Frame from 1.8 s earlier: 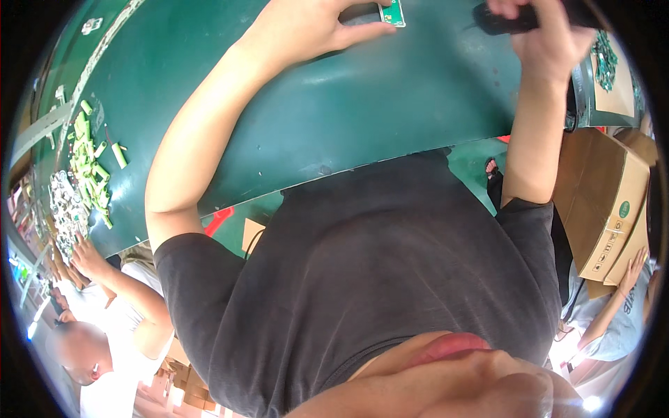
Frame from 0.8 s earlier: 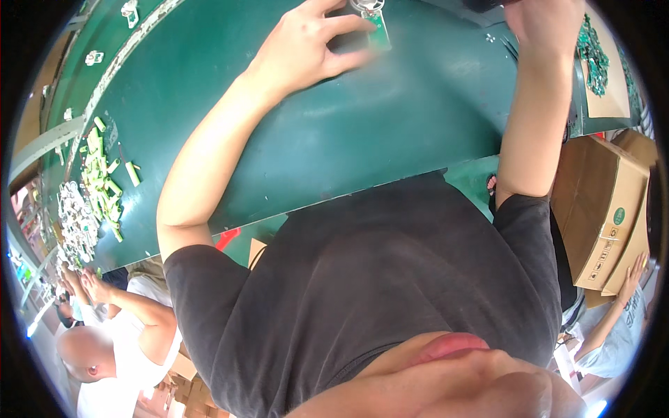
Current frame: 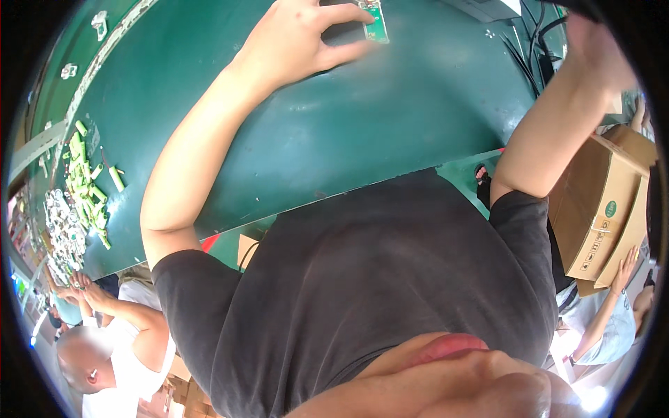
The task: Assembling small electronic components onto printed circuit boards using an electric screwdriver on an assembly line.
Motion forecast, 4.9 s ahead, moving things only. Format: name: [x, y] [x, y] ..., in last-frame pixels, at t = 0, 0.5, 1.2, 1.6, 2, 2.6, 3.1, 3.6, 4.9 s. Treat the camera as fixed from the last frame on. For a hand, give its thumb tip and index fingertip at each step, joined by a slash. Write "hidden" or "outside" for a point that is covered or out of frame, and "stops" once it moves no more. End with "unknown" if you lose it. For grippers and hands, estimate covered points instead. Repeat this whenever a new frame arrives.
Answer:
black electric screwdriver: [492, 2] [485, 2] [514, 28] [526, 40] [536, 51] [536, 22] outside outside outside
green circuit board in clear housing: [372, 15] [379, 23] [378, 30] [365, 28] hidden hidden hidden hidden hidden

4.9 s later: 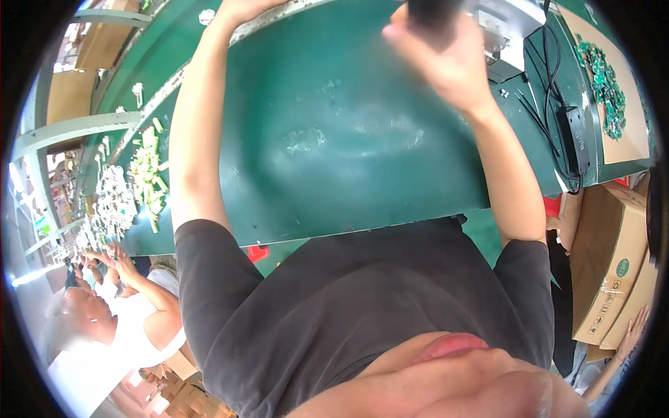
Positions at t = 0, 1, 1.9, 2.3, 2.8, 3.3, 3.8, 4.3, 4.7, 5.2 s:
black electric screwdriver: [434, 15] [572, 44] [472, 62] [475, 62] [477, 61] [480, 60] [431, 27] [456, 24] [481, 32] [564, 69]
green circuit board in clear housing: hidden [413, 115] [422, 91] [421, 94] [419, 95] [389, 58] hidden hidden hidden hidden
green circuit board in clear housing: hidden hidden hidden hidden hidden hidden hidden outside outside [415, 95]
left hand: outside [390, 113]/[413, 110] [414, 113]/[423, 96] [415, 113]/[421, 101] [412, 119]/[420, 107] [387, 59]/[386, 34] outside outside outside [397, 118]/[407, 110]

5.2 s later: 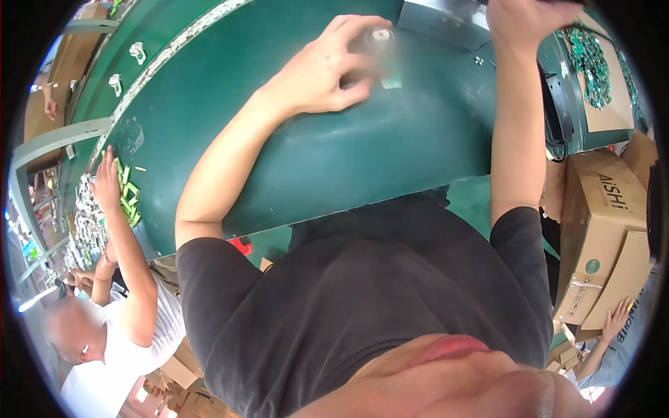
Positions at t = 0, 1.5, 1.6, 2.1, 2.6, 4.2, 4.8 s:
black electric screwdriver: [533, 3] [434, 27] [440, 24] [436, 22] [436, 7] hidden [438, 1]
green circuit board in clear housing: [386, 56] [389, 69] [391, 69] [392, 70] [396, 62] hidden hidden
left hand: [369, 82]/[379, 73] [386, 88]/[383, 71] [386, 87]/[384, 71] [388, 86]/[386, 71] [391, 78]/[389, 63] [383, 66]/[384, 44] [384, 71]/[387, 45]

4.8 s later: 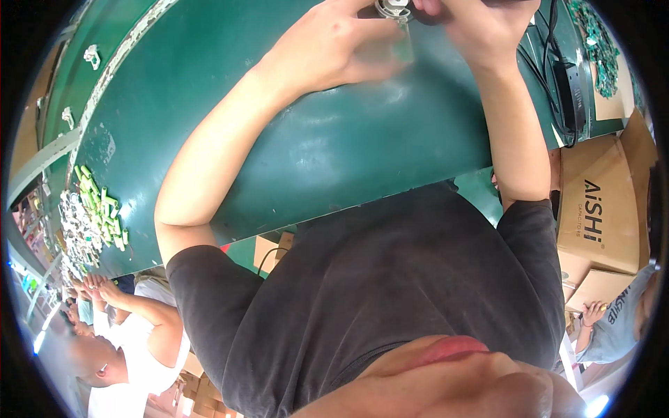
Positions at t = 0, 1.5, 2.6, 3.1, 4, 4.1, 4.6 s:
black electric screwdriver: [491, 3] outside [551, 5] [515, 2] outside outside outside
green circuit board in clear housing: hidden outside [381, 11] [401, 29] outside hidden hidden

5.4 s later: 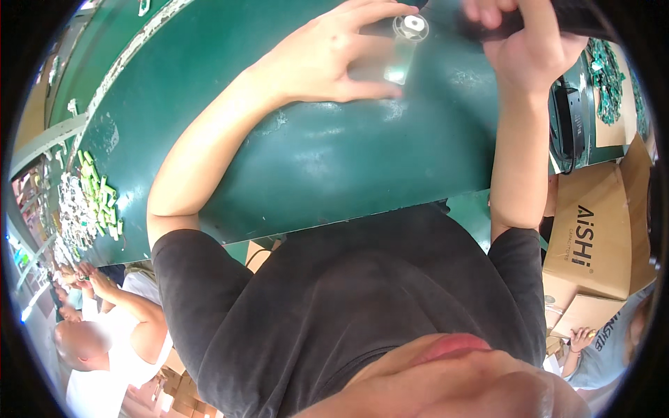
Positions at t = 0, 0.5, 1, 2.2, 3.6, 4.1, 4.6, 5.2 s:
black electric screwdriver: [559, 19] [513, 20] [499, 22] [507, 39] [485, 7] [510, 18] [535, 33] [476, 35]
green circuit board in clear housing: hidden hidden hidden hidden hidden hidden [379, 39] [397, 66]
left hand: [394, 83]/[393, 58] [398, 87]/[399, 61] [397, 88]/[397, 61] [398, 71]/[405, 43] outside outside [389, 66]/[385, 44] [393, 95]/[393, 72]

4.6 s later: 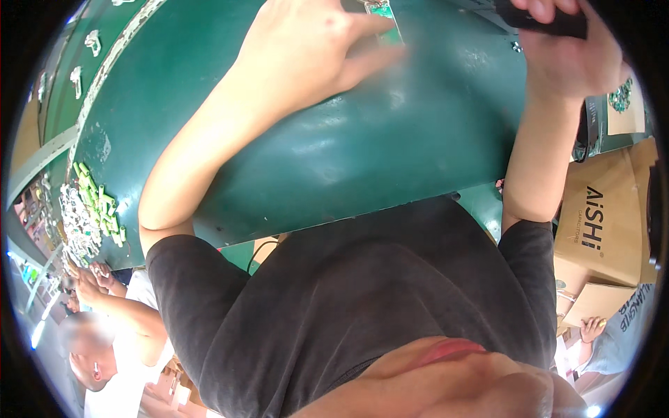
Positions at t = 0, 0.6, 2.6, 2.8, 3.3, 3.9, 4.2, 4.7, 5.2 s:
black electric screwdriver: [565, 21] [502, 17] hidden hidden [551, 9] [513, 9] [495, 2] outside outside
green circuit board in clear housing: [383, 18] [404, 47] hidden hidden hidden hidden hidden hidden hidden
green circuit board in clear housing: hidden hidden outside [375, 12] [403, 31] [405, 42] [404, 38] hidden hidden
left hand: [395, 47]/[389, 23] [400, 79]/[399, 54] [372, 23]/[378, 15] [376, 52]/[382, 39] [394, 71]/[394, 42] [396, 80]/[396, 52] [396, 80]/[398, 47] unknown

